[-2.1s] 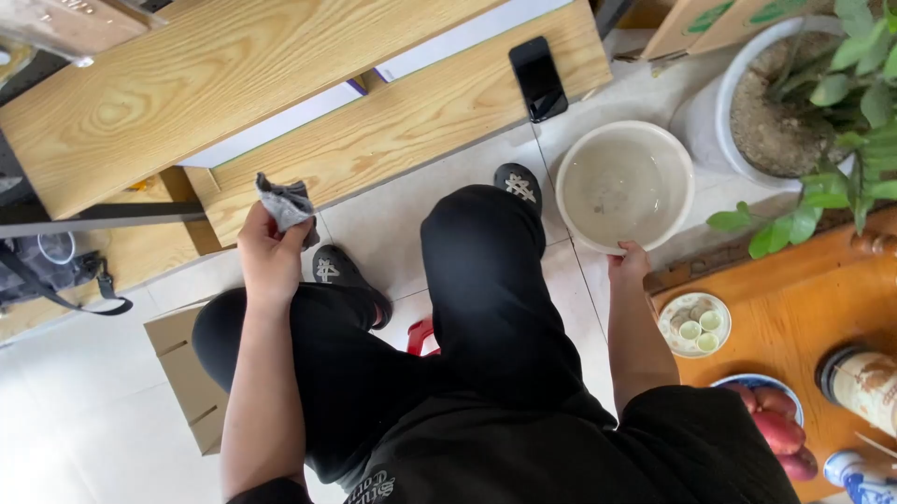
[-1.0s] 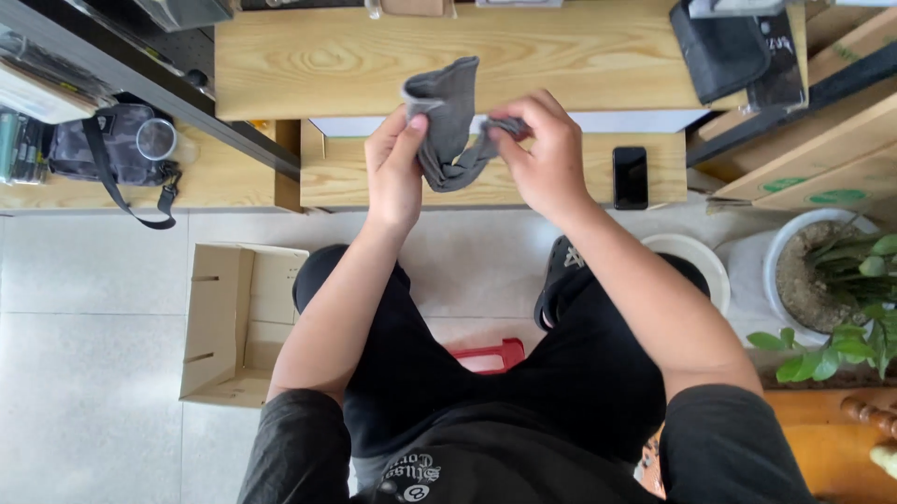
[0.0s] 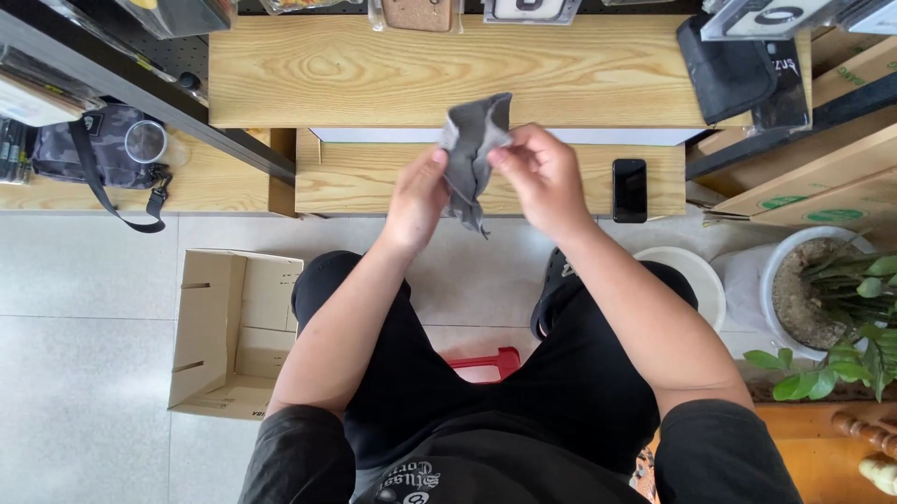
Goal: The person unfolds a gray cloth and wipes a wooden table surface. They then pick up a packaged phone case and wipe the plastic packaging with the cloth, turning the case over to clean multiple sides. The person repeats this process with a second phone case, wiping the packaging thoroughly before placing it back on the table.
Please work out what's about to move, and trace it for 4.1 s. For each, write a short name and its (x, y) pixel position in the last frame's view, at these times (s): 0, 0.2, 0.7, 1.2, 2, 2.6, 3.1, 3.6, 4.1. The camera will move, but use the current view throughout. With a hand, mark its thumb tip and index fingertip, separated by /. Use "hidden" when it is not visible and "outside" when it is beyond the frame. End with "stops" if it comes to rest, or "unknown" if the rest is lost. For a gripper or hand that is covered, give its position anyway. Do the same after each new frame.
gray cloth: (474, 157) (464, 146) (492, 208) (425, 138) (479, 179) (444, 213) (432, 166) (447, 176) (445, 181)
left hand: (442, 152)/(466, 154) (369, 127)/(395, 123) (381, 148)/(394, 149) (424, 149)/(408, 140) (454, 182)/(464, 168) (461, 171)/(459, 182) (449, 153)/(446, 144) (504, 182)/(513, 184) (444, 165)/(465, 182)
right hand: (489, 152)/(494, 148) (565, 108)/(571, 104) (550, 106)/(562, 72) (463, 209)/(446, 204) (501, 170)/(473, 121) (474, 180)/(436, 152) (487, 154)/(478, 134) (455, 198)/(437, 165) (487, 166)/(510, 118)

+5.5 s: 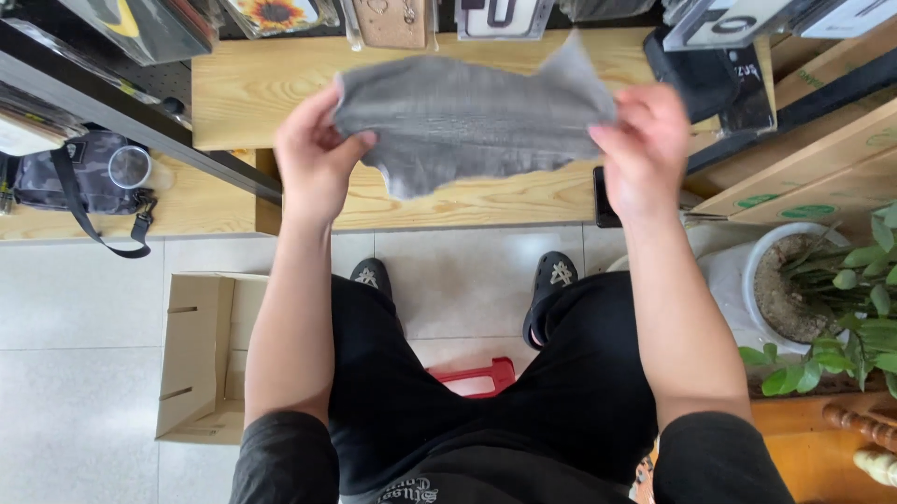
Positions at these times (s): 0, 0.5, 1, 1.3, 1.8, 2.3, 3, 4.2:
gray cloth: (474, 119) (463, 149) (458, 166) (466, 179) (481, 112) (480, 99) (477, 160) (473, 169)
left hand: (376, 135)/(350, 87) (369, 129)/(362, 115) (335, 176)/(363, 162) (377, 162)/(364, 117) (400, 77)/(396, 89) (433, 171)/(438, 129) (382, 132)/(374, 116) (374, 142)/(369, 139)
right hand: (591, 133)/(625, 98) (584, 128)/(583, 116) (578, 143)/(573, 128) (572, 150)/(581, 118) (572, 71)/(572, 62) (523, 162)/(524, 122) (581, 126)/(589, 108) (572, 140)/(574, 129)

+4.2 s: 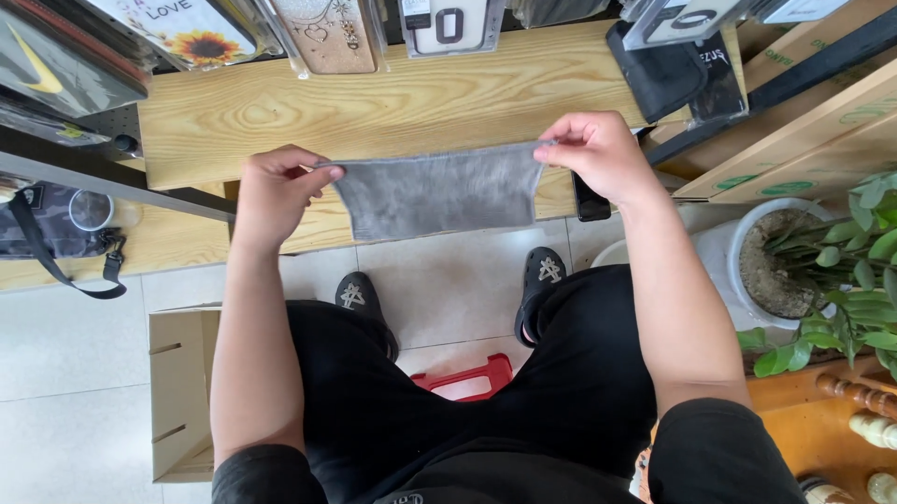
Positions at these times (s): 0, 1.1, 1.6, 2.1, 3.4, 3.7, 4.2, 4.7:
gray cloth: (440, 192) (438, 107) (437, 106) (437, 105) (441, 143) (443, 110) (437, 99) (438, 99)
left hand: (334, 174)/(328, 171) (419, 117)/(408, 79) (416, 115)/(372, 79) (428, 121)/(402, 74) (352, 128)/(351, 137) (359, 83)/(353, 98) (422, 107)/(412, 73) (420, 114)/(372, 81)
right hand: (540, 154)/(540, 142) (424, 116)/(413, 81) (464, 96)/(485, 59) (450, 107)/(463, 65) (526, 107)/(528, 107) (519, 62)/(527, 80) (421, 112)/(414, 81) (465, 106)/(477, 61)

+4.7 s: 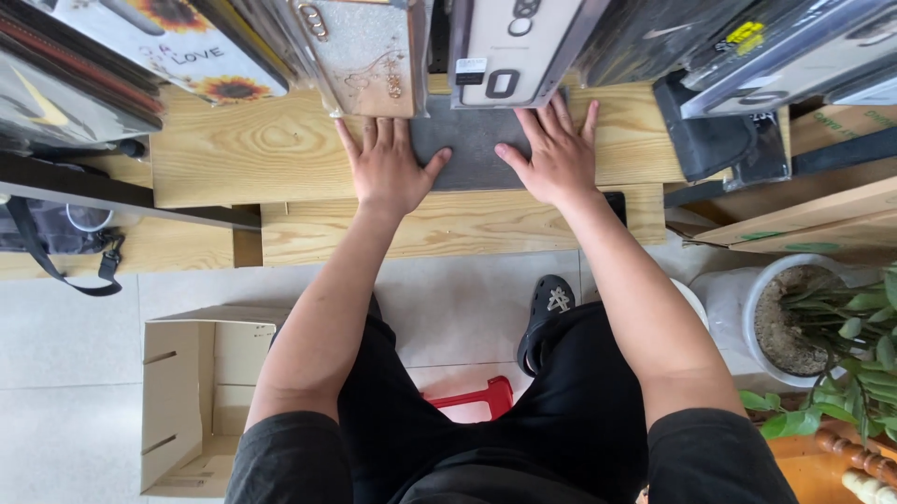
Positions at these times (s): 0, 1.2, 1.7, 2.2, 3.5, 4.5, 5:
stack of packaged phone cases: hidden outside hidden hidden (439, 133) (363, 185) (305, 152)
left hand: (449, 154)/(401, 112) (510, 310)/(516, 261) (491, 311)/(487, 273) (497, 329)/(493, 290) (457, 193)/(397, 103) (370, 179)/(348, 179) (295, 134)/(273, 136)

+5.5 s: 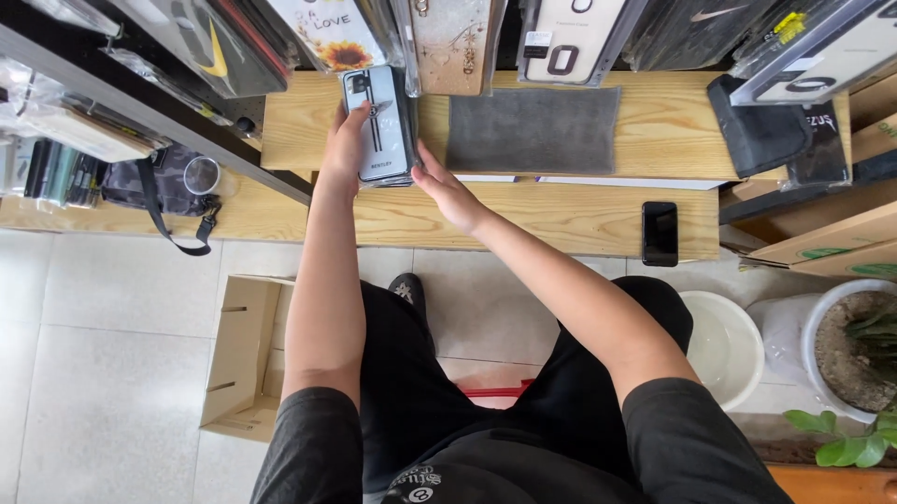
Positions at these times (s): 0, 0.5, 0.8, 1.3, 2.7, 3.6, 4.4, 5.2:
gray cloth: (533, 130) (533, 130) (530, 130) (549, 150) (507, 208) (504, 225) (483, 199) (487, 198)
left hand: (370, 99)/(361, 92) (410, 151)/(389, 127) (470, 192)/(481, 150) (466, 172)/(477, 166) (518, 198)/(508, 187) (497, 210)/(504, 197) (457, 179)/(460, 169) (457, 175)/(458, 164)
right hand: (414, 167)/(418, 139) (515, 182)/(509, 146) (587, 189)/(581, 148) (640, 165)/(627, 153) (520, 194)/(520, 180) (523, 224)/(536, 204) (535, 202)/(539, 200) (540, 199)/(546, 193)

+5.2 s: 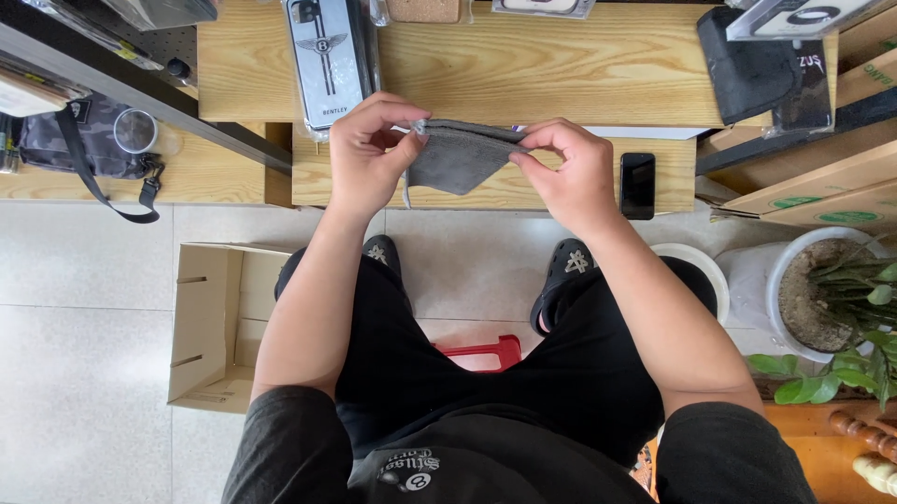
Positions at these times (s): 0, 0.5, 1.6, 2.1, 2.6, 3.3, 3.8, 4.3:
gray cloth: (460, 154) (494, 160) (501, 143) (501, 148) (498, 154) (466, 162) (461, 147) (459, 156)
left hand: (425, 128)/(426, 115) (434, 133)/(430, 124) (460, 153)/(455, 138) (443, 144)/(441, 116) (446, 152)/(448, 133) (437, 129)/(436, 132) (409, 109)/(415, 120) (426, 110)/(434, 124)
right hand: (518, 154)/(524, 148) (552, 126)/(571, 99) (561, 129)/(568, 114) (562, 127)/(572, 115) (549, 133)/(554, 117) (508, 176)/(507, 171) (514, 143)/(514, 133) (485, 133)/(473, 145)

